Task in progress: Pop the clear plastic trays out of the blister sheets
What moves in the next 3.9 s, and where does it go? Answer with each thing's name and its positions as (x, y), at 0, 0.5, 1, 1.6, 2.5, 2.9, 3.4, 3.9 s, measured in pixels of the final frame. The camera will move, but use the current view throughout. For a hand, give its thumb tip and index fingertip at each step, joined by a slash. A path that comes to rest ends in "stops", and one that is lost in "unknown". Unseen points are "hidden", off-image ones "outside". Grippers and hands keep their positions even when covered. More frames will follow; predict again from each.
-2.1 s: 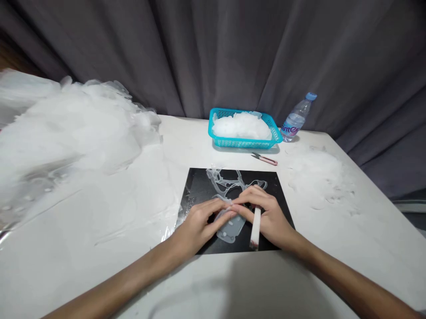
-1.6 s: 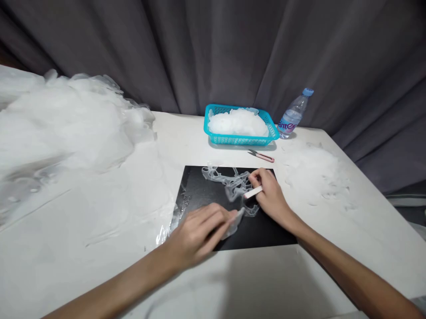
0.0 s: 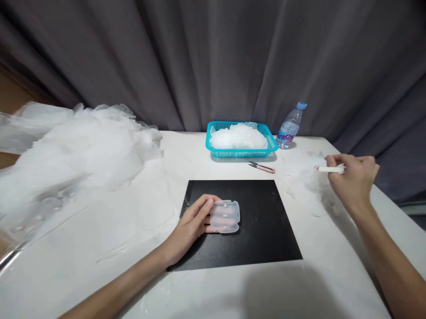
white craft knife: (329, 169) (290, 192) (264, 203) (264, 202) (261, 200) (261, 203) (265, 203) (265, 218)
clear plastic tray: (225, 216) (225, 214) (216, 214) (220, 212) (209, 130) hidden hidden hidden
clear blister sheet: hidden hidden hidden hidden hidden hidden (147, 214) (209, 239)
left hand: (216, 199)/(222, 206) (211, 194)/(223, 201) (219, 204)/(220, 203) (223, 208)/(225, 205) (220, 131)/(210, 118) (181, 176)/(176, 172) (164, 217)/(159, 212) (228, 213)/(225, 215)
right hand: (329, 159)/(328, 163) (285, 176)/(286, 182) (263, 185)/(262, 187) (263, 187)/(263, 187) (262, 184)/(260, 185) (262, 186)/(260, 186) (263, 189)/(261, 186) (260, 196)/(257, 199)

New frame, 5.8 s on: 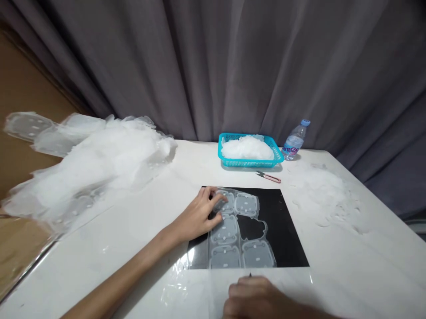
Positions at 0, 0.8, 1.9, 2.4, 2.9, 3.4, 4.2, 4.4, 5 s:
white craft knife: (250, 276) (276, 198) (278, 206) (278, 209) (280, 206) (280, 208) (282, 207) (280, 209) (284, 209)
clear plastic tray: (246, 205) (251, 196) stops
clear plastic tray: (224, 202) (228, 194) stops
left hand: (218, 213)/(227, 202) (241, 211)/(248, 203) (240, 214)/(252, 210) (243, 214)/(252, 212) (243, 215)/(253, 212) (243, 215)/(248, 215) (241, 216)/(249, 213) stops
right hand: outside (255, 203)/(257, 204) (262, 207)/(260, 210) (263, 210)/(257, 212) (264, 208)/(259, 210) (266, 208)/(258, 211) (265, 208)/(259, 210) (264, 210)/(258, 212) (269, 209)/(262, 212)

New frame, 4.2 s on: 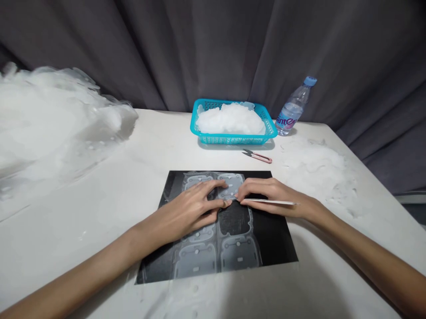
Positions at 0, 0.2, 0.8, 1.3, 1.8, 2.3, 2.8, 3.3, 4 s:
white craft knife: (268, 201) (266, 204) (271, 204) (271, 205) (269, 209) (264, 213) (263, 218) (269, 186) (271, 212)
clear plastic tray: (231, 185) (231, 185) (231, 185) (231, 185) (231, 185) (231, 185) (227, 189) (227, 186) (220, 197)
left hand: (217, 212)/(227, 207) (218, 211)/(228, 207) (217, 212)/(231, 206) (216, 211)/(230, 205) (217, 212)/(233, 207) (222, 210)/(226, 209) (228, 200)/(229, 212) (225, 212)/(224, 220) (226, 176)/(224, 191)
right hand: (246, 204)/(239, 205) (245, 205)/(238, 208) (252, 204)/(243, 207) (251, 206)/(243, 207) (247, 207)/(239, 209) (241, 203)/(231, 199) (238, 210)/(227, 205) (242, 180)/(236, 182) (240, 213)/(227, 210)

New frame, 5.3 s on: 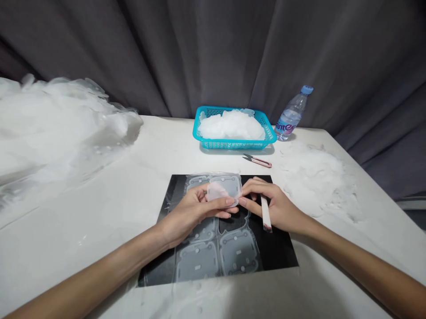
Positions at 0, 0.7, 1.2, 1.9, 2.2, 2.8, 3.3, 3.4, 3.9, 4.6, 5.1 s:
white craft knife: (266, 213) (258, 204) (270, 206) (270, 208) (267, 212) (264, 191) (240, 181) (234, 189) (244, 181) (245, 192) (254, 178)
clear plastic tray: (224, 190) (227, 200) (226, 192) (222, 201) (221, 202) (223, 210) (224, 212) (226, 211) (223, 206) (224, 207) (228, 209)
left hand: (237, 201)/(234, 198) (243, 214)/(236, 214) (234, 204)/(234, 203) (235, 198)/(239, 198) (238, 199)/(235, 202) (238, 202)/(231, 208) (229, 197)/(221, 215) (227, 201)/(224, 217) (223, 196)/(218, 207) (228, 199)/(225, 203) (227, 205)/(228, 206)
right hand: (239, 201)/(239, 205) (250, 191)/(250, 195) (241, 198)/(241, 201) (238, 200)/(237, 210) (241, 199)/(239, 206) (246, 196)/(237, 186) (225, 191)/(229, 196) (229, 191)/(230, 192) (230, 188)/(233, 193) (231, 196)/(234, 199) (248, 168)/(246, 165)

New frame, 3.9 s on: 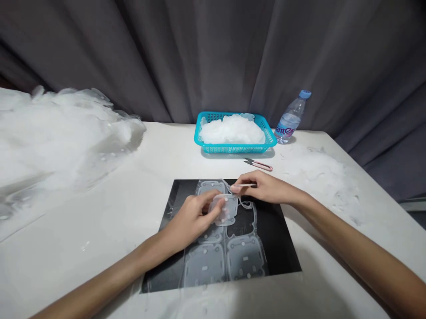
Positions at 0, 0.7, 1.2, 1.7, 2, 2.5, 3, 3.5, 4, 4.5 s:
white craft knife: (245, 185) (246, 196) (255, 182) (262, 217) (258, 217) (257, 212) (252, 206) (252, 191) (251, 120) (243, 197)
clear plastic tray: (224, 210) (226, 211) (230, 213) (229, 208) (226, 207) (224, 201) (223, 199) (230, 189) (238, 117) hidden
left hand: (224, 200)/(219, 211) (230, 203)/(226, 207) (228, 209)/(230, 210) (227, 208)/(231, 207) (228, 207)/(228, 204) (226, 203)/(225, 207) (222, 199)/(223, 197) (214, 199)/(213, 185) (204, 222)/(213, 198) (206, 224)/(214, 197)
right hand: (231, 192)/(235, 196) (233, 200)/(236, 203) (249, 172)/(247, 168) (242, 205)/(239, 203) (240, 202)/(238, 202) (234, 197)/(230, 191) (236, 192)/(234, 192) (239, 181)/(235, 180) (245, 109)/(241, 113) (214, 207)/(219, 208)

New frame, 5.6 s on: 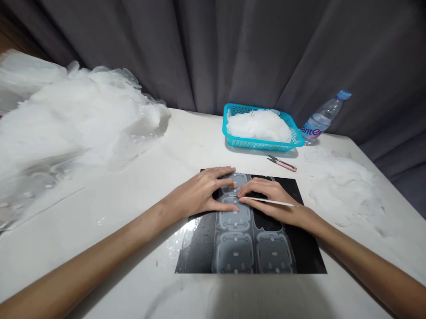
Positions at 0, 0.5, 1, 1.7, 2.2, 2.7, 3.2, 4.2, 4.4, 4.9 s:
white craft knife: (268, 201) (271, 206) (269, 208) (275, 201) (267, 216) (268, 187) (270, 193) (269, 202) (270, 203) (270, 212)
left hand: (238, 212)/(236, 189) (237, 211)/(236, 188) (238, 211)/(236, 189) (238, 211)/(237, 187) (237, 210)/(235, 187) (238, 210)/(238, 166) (237, 201)/(223, 173) (232, 185)/(234, 179) (245, 195)/(241, 175) (250, 196)/(246, 180)
right hand: (242, 200)/(239, 202) (245, 202)/(240, 205) (245, 203)/(237, 205) (250, 202)/(245, 202) (244, 202)/(237, 197) (243, 182)/(237, 184) (243, 194)/(234, 194) (251, 191)/(250, 193) (248, 196)/(250, 197) (252, 198)/(257, 200)

